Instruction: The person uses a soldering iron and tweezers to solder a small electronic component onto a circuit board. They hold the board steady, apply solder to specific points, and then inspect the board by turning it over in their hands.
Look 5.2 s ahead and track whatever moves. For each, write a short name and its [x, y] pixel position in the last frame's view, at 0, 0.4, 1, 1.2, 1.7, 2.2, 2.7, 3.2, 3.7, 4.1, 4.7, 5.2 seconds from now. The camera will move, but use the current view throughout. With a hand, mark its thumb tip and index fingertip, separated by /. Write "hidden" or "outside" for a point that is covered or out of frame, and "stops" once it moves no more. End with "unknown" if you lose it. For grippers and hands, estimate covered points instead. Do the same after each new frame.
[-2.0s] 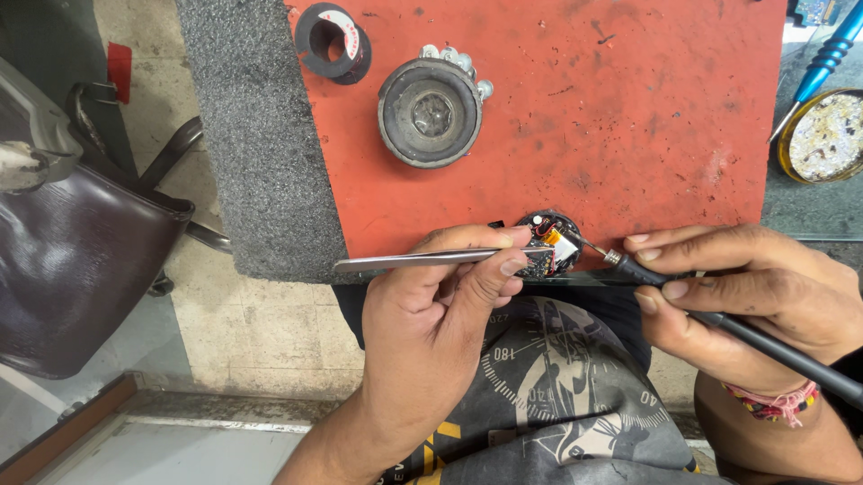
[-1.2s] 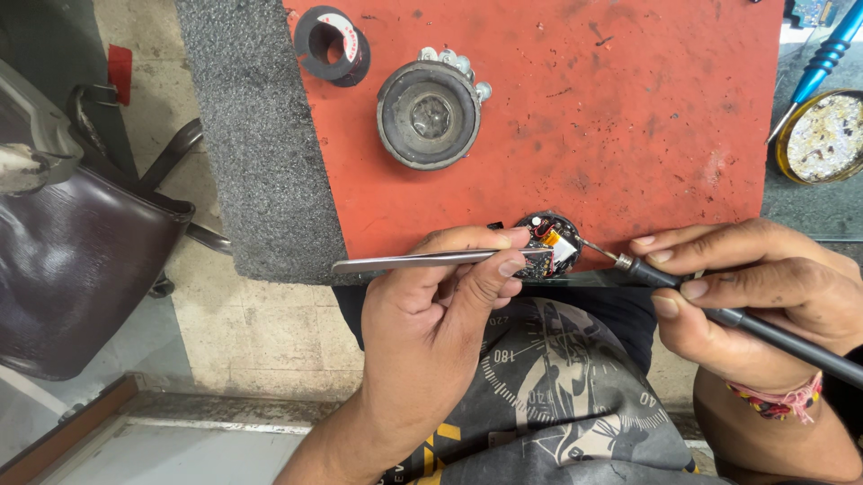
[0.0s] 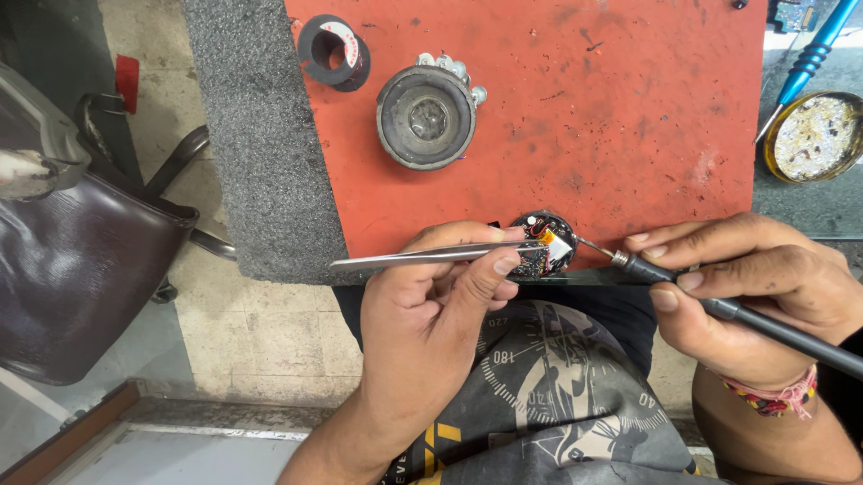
metal tweezers: [438, 255] [427, 250] [353, 270] [325, 290] [260, 253] [282, 226] [294, 214] [409, 283] [405, 290] [407, 289] [439, 296] [473, 323]
black soldering iron: [725, 309] [725, 307] [742, 299] [743, 303] [738, 314] [741, 304] [740, 288] [737, 289] [664, 296] [633, 308] [636, 304] [712, 313]
left hand: [505, 257]/[506, 234] [494, 258]/[493, 230] [420, 286]/[417, 265] [387, 296]/[387, 272] [313, 259]/[260, 226] [318, 254]/[276, 215] [318, 260]/[285, 227] [466, 289]/[469, 254] [464, 286]/[460, 245] [469, 281]/[465, 243] [499, 289]/[497, 252] [523, 299]/[524, 264]
right hand: [658, 278]/[700, 278] [663, 280]/[704, 279] [686, 273]/[715, 268] [690, 285]/[715, 280] [688, 301]/[725, 289] [688, 284]/[717, 283] [683, 266]/[706, 270] [681, 268]/[705, 264] [580, 288]/[616, 266] [551, 273]/[602, 268] [541, 296]/[612, 276] [601, 308]/[676, 282]

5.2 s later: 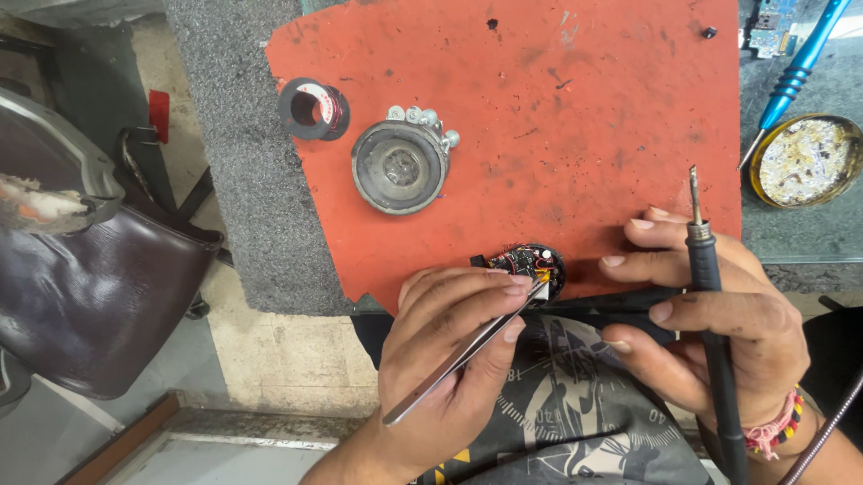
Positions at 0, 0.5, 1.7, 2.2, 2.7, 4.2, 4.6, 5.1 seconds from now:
metal tweezers: [468, 350] [469, 349] [473, 345] [475, 343] [468, 334] [388, 268] [411, 230] [405, 239]
black soldering iron: [715, 337] [726, 337] [718, 339] [655, 335] [650, 331] hidden hidden hidden
round black casing with circuit board: [530, 272] [530, 272] [530, 272] [534, 269] [531, 268] [525, 250] stops
left hand: [518, 324]/[517, 291] [520, 320]/[521, 293] [527, 314]/[528, 290] [531, 312]/[531, 288] [521, 311]/[517, 279] [380, 287]/[369, 254] [406, 258]/[385, 221] [451, 303]/[435, 282]
right hand: [601, 330]/[676, 305] [619, 331]/[684, 304] [616, 306]/[641, 286] [553, 301]/[604, 277] [551, 297]/[599, 274] [853, 163]/outside [754, 227]/[827, 127] [542, 294]/[515, 214]

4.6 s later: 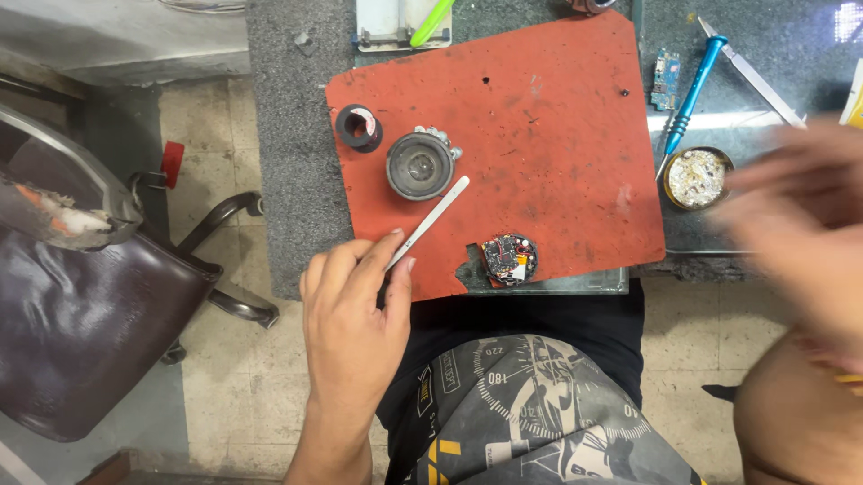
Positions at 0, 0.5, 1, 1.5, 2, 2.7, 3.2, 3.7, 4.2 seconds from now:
round black casing with circuit board: [510, 260] [512, 260] [541, 289] [551, 311] [560, 333] [553, 336] [556, 352] [555, 352] [557, 345]
left hand: [409, 267]/[394, 233] [447, 303]/[435, 279] [514, 336]/[505, 268] [518, 337]/[531, 282] [527, 343]/[542, 292] [535, 376]/[536, 298] [534, 389]/[544, 304] [531, 381]/[545, 305] [535, 378]/[545, 300]
right hand: [685, 244]/[723, 169] [524, 298]/[501, 224] [530, 321]/[564, 250] [553, 358]/[583, 281] [598, 338]/[580, 300] [592, 365]/[586, 305] [595, 383]/[595, 313] [589, 388]/[595, 310] [588, 373]/[600, 296]

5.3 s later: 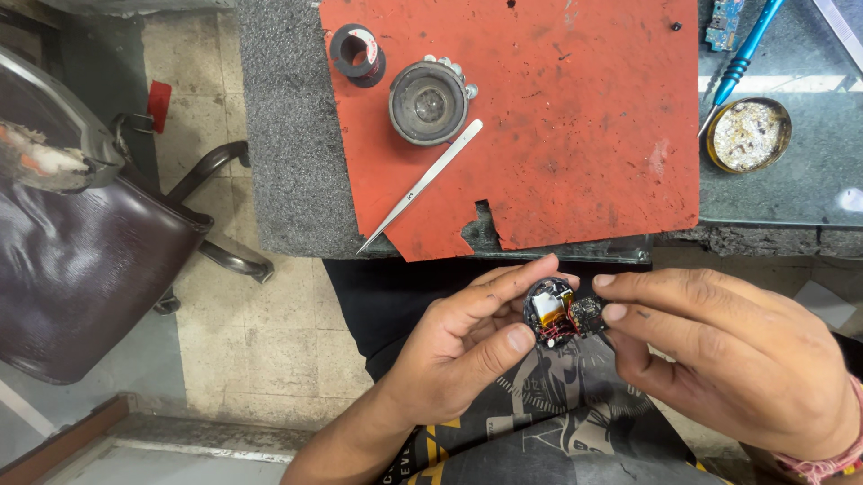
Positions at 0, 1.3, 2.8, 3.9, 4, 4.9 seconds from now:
round black casing with circuit board: [560, 311] [551, 308] [546, 317] stops
left hand: [526, 330]/[552, 262] [518, 325]/[551, 259] [535, 327]/[545, 260] [531, 331]/[534, 255] [531, 331]/[535, 255] [525, 328]/[538, 292]
right hand: [617, 329]/[620, 301] [588, 334]/[606, 299] [581, 344]/[600, 318] [577, 352]/[605, 319] [578, 353]/[605, 316] [578, 356]/[601, 295]

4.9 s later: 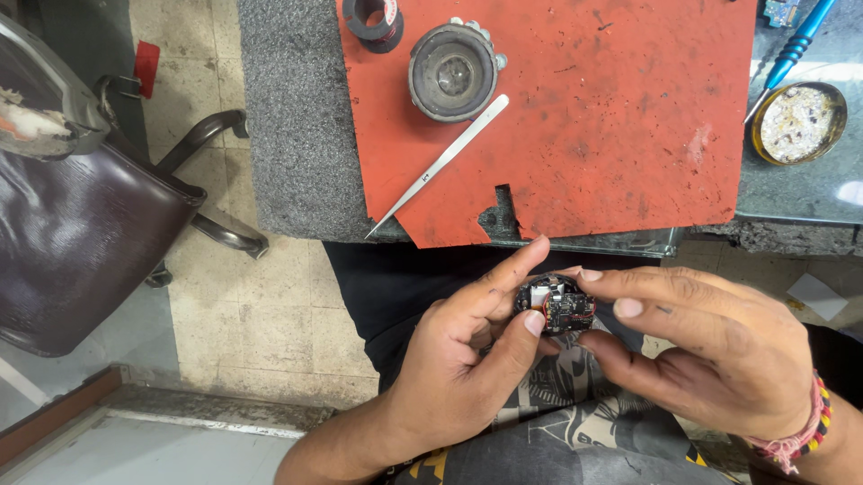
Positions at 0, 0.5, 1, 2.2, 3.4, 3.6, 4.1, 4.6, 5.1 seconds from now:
round black casing with circuit board: [554, 304] [561, 309] [567, 311] [575, 308] [568, 305] [566, 303] [566, 300] [564, 296] [563, 304]
left hand: [537, 319]/[551, 282] [516, 323]/[550, 265] [517, 322]/[554, 257] [532, 326]/[560, 264] [540, 324]/[559, 253] [543, 324]/[560, 250] [539, 321]/[559, 247] [548, 333]/[555, 249] [553, 347]/[546, 243]
right hand: [589, 348]/[623, 290] [592, 350]/[628, 284] [602, 349]/[637, 286] [615, 349]/[650, 292] [595, 340]/[629, 298] [594, 337]/[630, 295] [592, 338]/[618, 304] [586, 336]/[613, 284] [607, 348]/[621, 281]

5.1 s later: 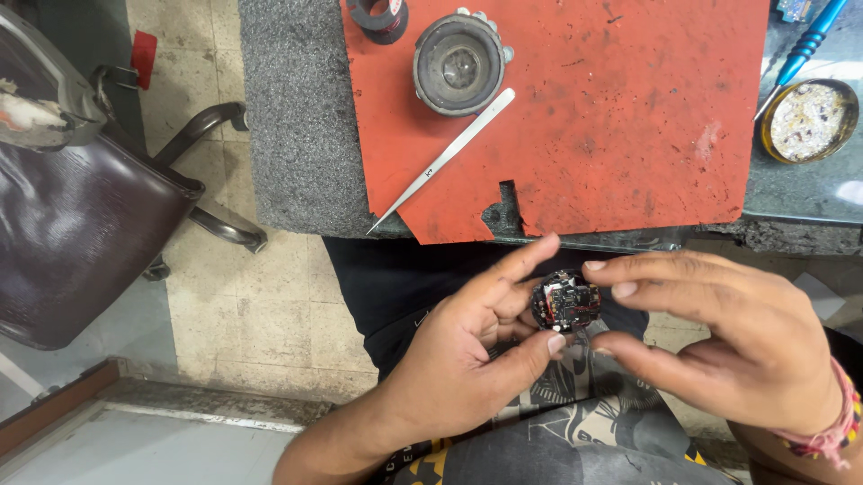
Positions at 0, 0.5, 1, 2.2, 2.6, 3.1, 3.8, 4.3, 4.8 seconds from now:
left hand: [554, 345]/[548, 240] [542, 322]/[550, 244] [585, 347]/[579, 268] [573, 326]/[558, 270] [572, 326]/[557, 272] [574, 325]/[563, 276] stops
right hand: [609, 346]/[624, 279] [625, 301]/[606, 275] [615, 288]/[603, 264] [603, 296]/[590, 270] [600, 305]/[593, 264] [598, 302]/[597, 262] [602, 302]/[598, 272] [596, 302]/[600, 272] [594, 304]/[605, 272]

